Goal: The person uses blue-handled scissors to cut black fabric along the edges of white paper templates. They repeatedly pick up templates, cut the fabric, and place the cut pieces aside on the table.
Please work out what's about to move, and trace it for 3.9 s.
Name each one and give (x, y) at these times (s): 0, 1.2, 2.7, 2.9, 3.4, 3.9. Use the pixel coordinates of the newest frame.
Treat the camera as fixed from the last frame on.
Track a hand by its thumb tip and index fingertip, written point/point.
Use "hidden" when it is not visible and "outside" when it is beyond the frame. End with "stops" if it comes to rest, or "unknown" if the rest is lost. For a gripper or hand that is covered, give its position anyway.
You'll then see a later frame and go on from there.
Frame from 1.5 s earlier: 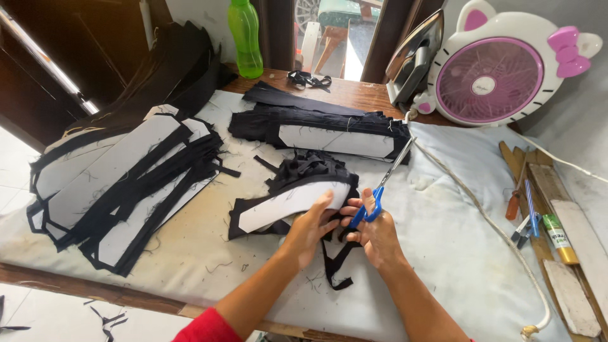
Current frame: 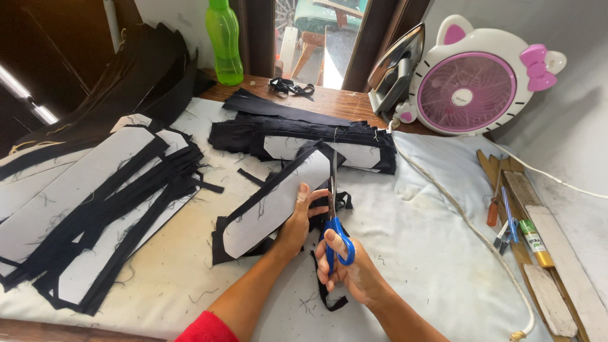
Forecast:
blue-handled scissors: (334, 219) (331, 221) (323, 228) (321, 230) (325, 226) (330, 222)
black fabric piece with wide white template: (275, 202) (274, 201) (248, 188) (247, 188) (251, 190) (255, 190)
left hand: (303, 186)/(332, 195) (298, 184)/(328, 189) (299, 189)/(299, 195) (297, 188)/(296, 195) (304, 194)/(303, 202) (308, 198)/(297, 206)
right hand: (327, 229)/(318, 256) (319, 235)/(320, 262) (313, 245)/(316, 271) (309, 249)/(316, 274) (312, 244)/(318, 270) (319, 237)/(322, 264)

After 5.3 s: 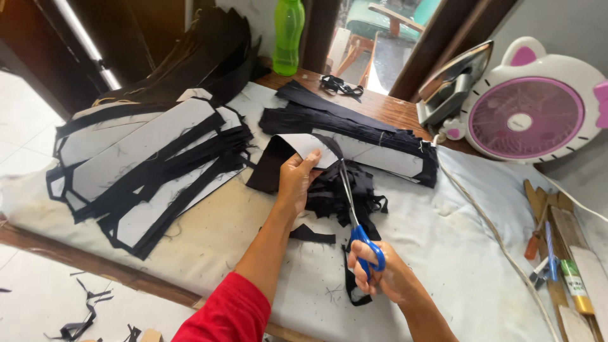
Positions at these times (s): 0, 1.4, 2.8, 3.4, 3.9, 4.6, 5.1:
blue-handled scissors: (356, 226) (404, 204) (431, 213) (362, 218) (362, 220) (361, 223) (367, 218)
black fabric piece with wide white template: (299, 145) (361, 191) (357, 196) (280, 174) (284, 174) (280, 170) (292, 171)
left hand: (318, 152)/(322, 149) (336, 202)/(336, 212) (389, 244)/(380, 211) (326, 158)/(329, 155) (329, 158)/(340, 158) (320, 157)/(324, 154) (336, 162)/(341, 164)
right hand: (352, 243)/(352, 267) (407, 217)/(369, 219) (404, 213)/(403, 217) (364, 236)/(348, 256) (360, 236)/(353, 260) (352, 240)/(356, 261) (363, 233)/(358, 257)

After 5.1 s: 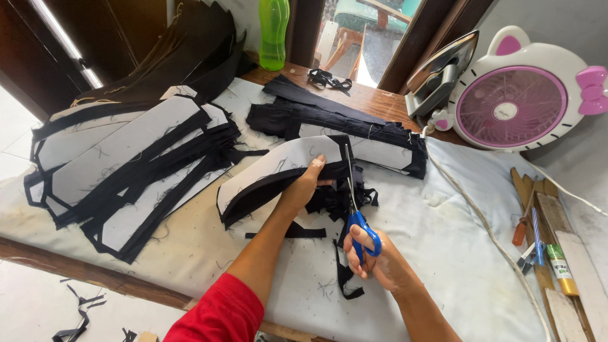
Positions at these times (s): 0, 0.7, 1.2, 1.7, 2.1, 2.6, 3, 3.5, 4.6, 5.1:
black fabric piece with wide white template: (277, 167) (277, 167) (284, 168) (281, 167) (284, 168) (282, 165) (279, 161) (268, 150) (275, 152) (273, 151)
left hand: (321, 156)/(327, 158) (321, 156)/(330, 161) (328, 164)/(333, 162) (326, 161)/(336, 161) (329, 166)/(337, 167) (330, 164)/(333, 166) (325, 169)/(332, 167) (311, 160)/(308, 167) (309, 171)/(297, 174) (311, 170)/(308, 174)
right hand: (351, 227)/(347, 251) (347, 229)/(350, 253) (351, 224)/(349, 250) (345, 229)/(348, 253) (348, 227)/(350, 251) (344, 229)/(348, 254) (347, 226)/(349, 251) (344, 233)/(342, 255) (339, 237)/(345, 260) (337, 238)/(345, 261)

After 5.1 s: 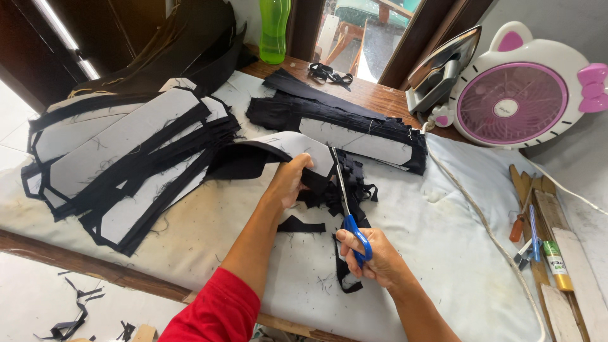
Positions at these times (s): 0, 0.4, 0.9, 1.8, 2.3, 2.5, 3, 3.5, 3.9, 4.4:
blue-handled scissors: (349, 216) (346, 217) (343, 223) (345, 223) (346, 221) (344, 219) (364, 204) (383, 197) (395, 194) (401, 195)
black fabric piece with wide white template: (274, 145) (260, 133) (251, 131) (253, 130) (156, 94) (23, 64) (138, 101) stops
black fabric piece with narrow white template: (356, 141) (356, 141) (356, 141) (356, 141) (356, 141) (356, 141) (356, 141) (358, 141) (372, 142) (371, 174)
pile of black fabric scraps: (334, 186) (334, 186) (334, 186) (334, 186) (334, 186) (334, 186) (334, 186) (334, 186) (334, 186) (340, 200)
left hand: (312, 165)/(309, 168) (304, 151)/(302, 149) (295, 154)/(297, 156) (298, 155)/(307, 161) (174, 102)/(180, 112) (62, 45)/(66, 53) (285, 134)/(286, 131) (295, 125)/(289, 123) (344, 116)/(309, 108) (373, 226)/(363, 188)
right hand: (336, 232)/(344, 256) (340, 233)/(343, 255) (335, 242)/(347, 262) (334, 243)/(353, 261) (334, 237)/(348, 255) (333, 237)/(346, 255) (350, 217)/(354, 239) (365, 204)/(365, 224) (375, 199)/(372, 219) (382, 197)/(378, 217)

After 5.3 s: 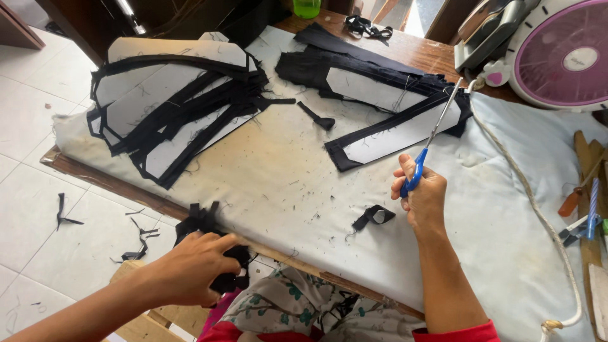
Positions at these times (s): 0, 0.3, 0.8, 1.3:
pile of black fabric scraps: (211, 245) (215, 296) (255, 273) (255, 273)
bent black fabric strip: (373, 217) (373, 217) (345, 246) hidden
left hand: (215, 295)/(235, 276) (251, 284)/(247, 284) (347, 253)/(348, 260) (366, 150)/(367, 138)

